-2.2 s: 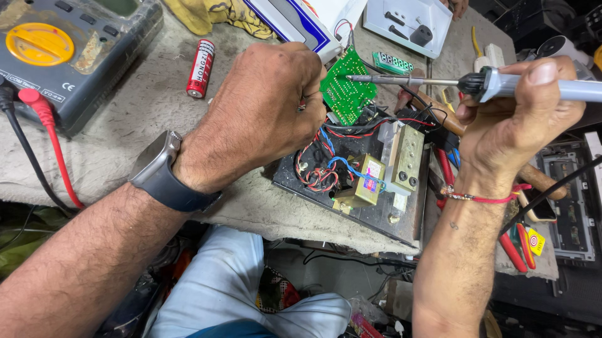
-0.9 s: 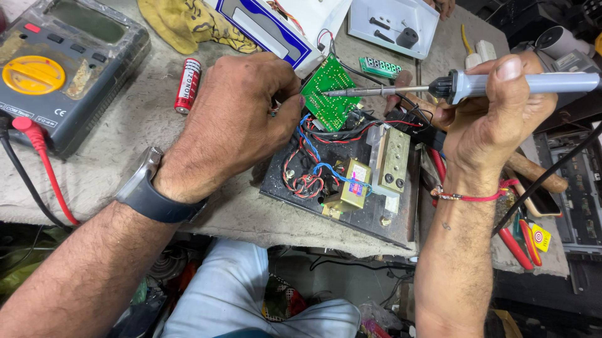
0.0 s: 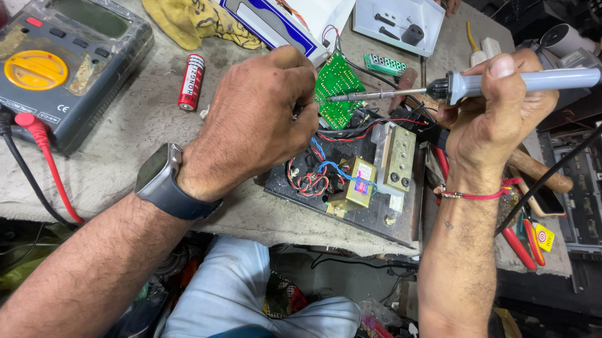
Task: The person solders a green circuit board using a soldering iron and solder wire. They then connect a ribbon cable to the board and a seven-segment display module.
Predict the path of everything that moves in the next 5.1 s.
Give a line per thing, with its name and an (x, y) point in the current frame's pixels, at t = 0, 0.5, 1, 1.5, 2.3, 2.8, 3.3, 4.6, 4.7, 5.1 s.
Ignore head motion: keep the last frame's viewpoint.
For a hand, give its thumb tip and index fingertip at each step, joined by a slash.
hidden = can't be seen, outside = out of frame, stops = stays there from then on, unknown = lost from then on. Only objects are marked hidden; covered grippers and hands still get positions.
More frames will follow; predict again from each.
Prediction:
grey-handled soldering iron: (455, 87) (453, 84) (455, 87) (460, 87) outside (586, 323) (514, 318) (494, 301) stops
green circuit board: (339, 91) (339, 91) (339, 91) (339, 91) (339, 91) (339, 91) (339, 91) (360, 98) (369, 108) (406, 104)
small green solder wire box: hidden hidden hidden hidden (244, 63) hidden hidden (201, 42) stops
left hand: (308, 102)/(305, 96) (307, 102)/(307, 94) (309, 102)/(307, 93) (308, 99)/(305, 94) (248, 74)/(245, 7) (259, 75)/(273, 44) unknown
right hand: (503, 66)/(484, 96) (505, 65)/(475, 86) (499, 72)/(479, 90) (511, 67)/(486, 91) outside outside/(581, 325) (533, 324)/(502, 311) (433, 175)/(473, 141) (391, 145)/(450, 84) (382, 143)/(417, 58)

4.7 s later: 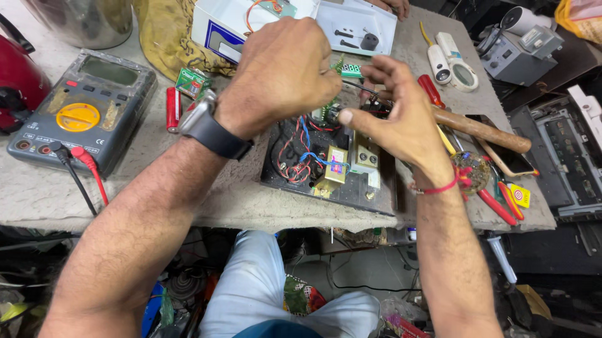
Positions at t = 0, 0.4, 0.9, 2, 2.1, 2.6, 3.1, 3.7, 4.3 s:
green circuit board: (329, 99) (358, 89) (359, 83) (352, 86) (353, 85) (354, 83) (368, 87) (391, 96) (408, 109)
grey ribbon cable: hidden hidden hidden hidden hidden hidden (322, 67) (314, 101) (317, 138)
left hand: (325, 74)/(303, 75) (335, 63)/(330, 59) (335, 100)/(338, 77) (340, 98)/(335, 88) (340, 94)/(335, 86) (340, 89)/(335, 80) (329, 43)/(322, 42) (325, 43)/(316, 41) (349, 100)/(357, 85)
right hand: (348, 117)/(377, 62) (341, 117)/(350, 51) (340, 112)/(355, 43) (335, 113)/(350, 51) (337, 110)/(352, 54) (336, 107)/(355, 56) (356, 104)/(372, 51) (379, 119)/(397, 52) (393, 125)/(416, 58)

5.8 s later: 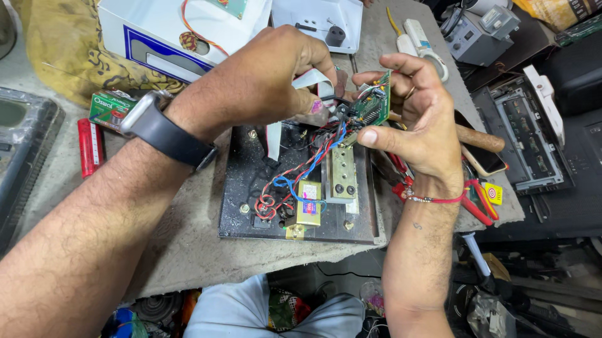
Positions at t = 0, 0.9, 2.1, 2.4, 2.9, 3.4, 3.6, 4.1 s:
green circuit board: (370, 103) (368, 106) (347, 101) (319, 107) (311, 98) (298, 91) (288, 94) (250, 116)
grey ribbon cable: (312, 80) (308, 86) (313, 71) (294, 146) (324, 102) (320, 92) (329, 89) (301, 87)
wooden-handled hammer: (470, 136) (470, 136) (470, 136) (470, 136) (419, 135) (533, 136) (496, 163) (508, 276)
left hand: (314, 110)/(329, 86) (314, 109)/(333, 90) (327, 73)/(319, 72) (313, 72)/(318, 77) (304, 81)/(310, 71) (291, 61)/(300, 59) (287, 49)/(296, 53) (253, 52)/(264, 49)
right hand: (360, 139)/(384, 62) (357, 144)/(386, 66) (326, 134)/(371, 68) (353, 145)/(402, 57) (408, 134)/(426, 125) (510, 125)/(525, 130) (469, 143)/(487, 148) (366, 90)/(374, 77)

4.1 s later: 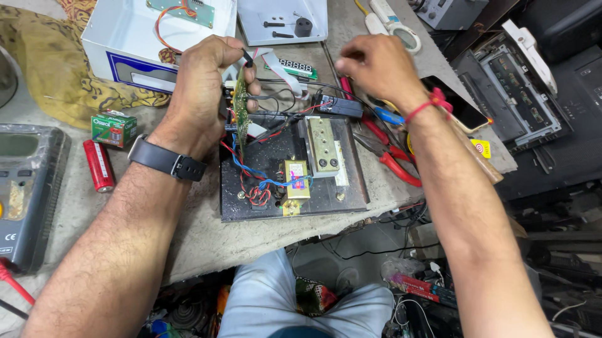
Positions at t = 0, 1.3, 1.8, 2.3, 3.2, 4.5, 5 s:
green circuit board: (241, 108) (250, 111) (247, 109) (251, 121) (242, 165) stops
grey ribbon cable: (280, 71) (263, 51) (272, 68) (315, 54) (387, 195) (366, 301) (345, 282)
seven-segment display module: (293, 68) hidden hidden (373, 138) outside hidden (368, 324)
left hand: (232, 49)/(241, 45) (244, 29)/(261, 48) (212, 16)/(257, 51) (231, 38)/(270, 50) (184, 121)/(232, 100) (343, 319)/(363, 289) (328, 272)/(334, 286)

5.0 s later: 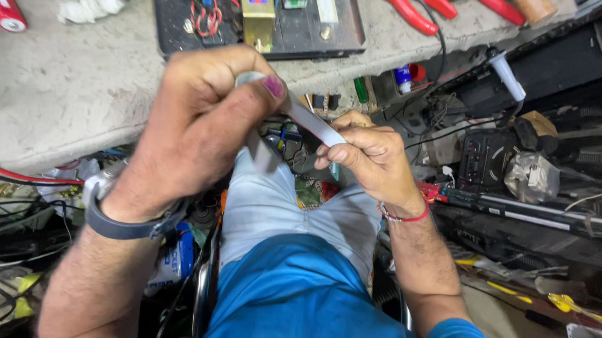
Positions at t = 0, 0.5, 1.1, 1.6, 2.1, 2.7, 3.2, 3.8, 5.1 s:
grey ribbon cable: (306, 117) (336, 123) (301, 140) (336, 128) (349, 133) (364, 88) (361, 36) (381, 35) (406, 85)
seven-segment display module: (334, 170) (313, 173) (289, 169) (263, 164) (299, 186) (329, 153) (299, 92) (317, 77) (352, 120)
left hand: (266, 74)/(279, 101) (284, 95)/(284, 95) (289, 80)/(272, 32) (212, 17)/outside outside outside outside outside (302, 24)/outside
right hand: (330, 148)/(322, 147) (320, 168)/(322, 127) (310, 82)/(303, 52) (369, 56)/(340, 37) (390, 61)/(363, 33) outside outside outside (406, 7)/outside

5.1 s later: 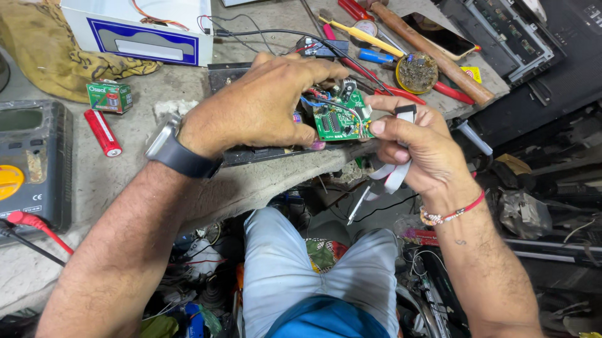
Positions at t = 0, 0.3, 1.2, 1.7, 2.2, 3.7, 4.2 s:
green circuit board: (342, 116) (338, 126) (341, 124) (348, 118) (351, 123) (350, 132) (350, 130)
grey ribbon cable: (393, 175) (379, 197) (388, 198) (438, 160) (397, 179) (371, 153) (372, 153)
seven-segment display module: (358, 205) (342, 232) (347, 253) (370, 185) (332, 254) hidden hidden
left hand: (312, 146)/(341, 69) (313, 166)/(290, 116) (364, 149)/(338, 104) (371, 140)/(333, 87) (378, 143)/(338, 90) (365, 146)/(337, 95) (363, 149)/(336, 96)
right hand: (381, 127)/(373, 106) (381, 138)/(367, 120) (384, 136)/(370, 116) (461, 119)/(421, 106) (380, 144)/(370, 126) (362, 133)/(366, 139) (362, 133)/(367, 137)

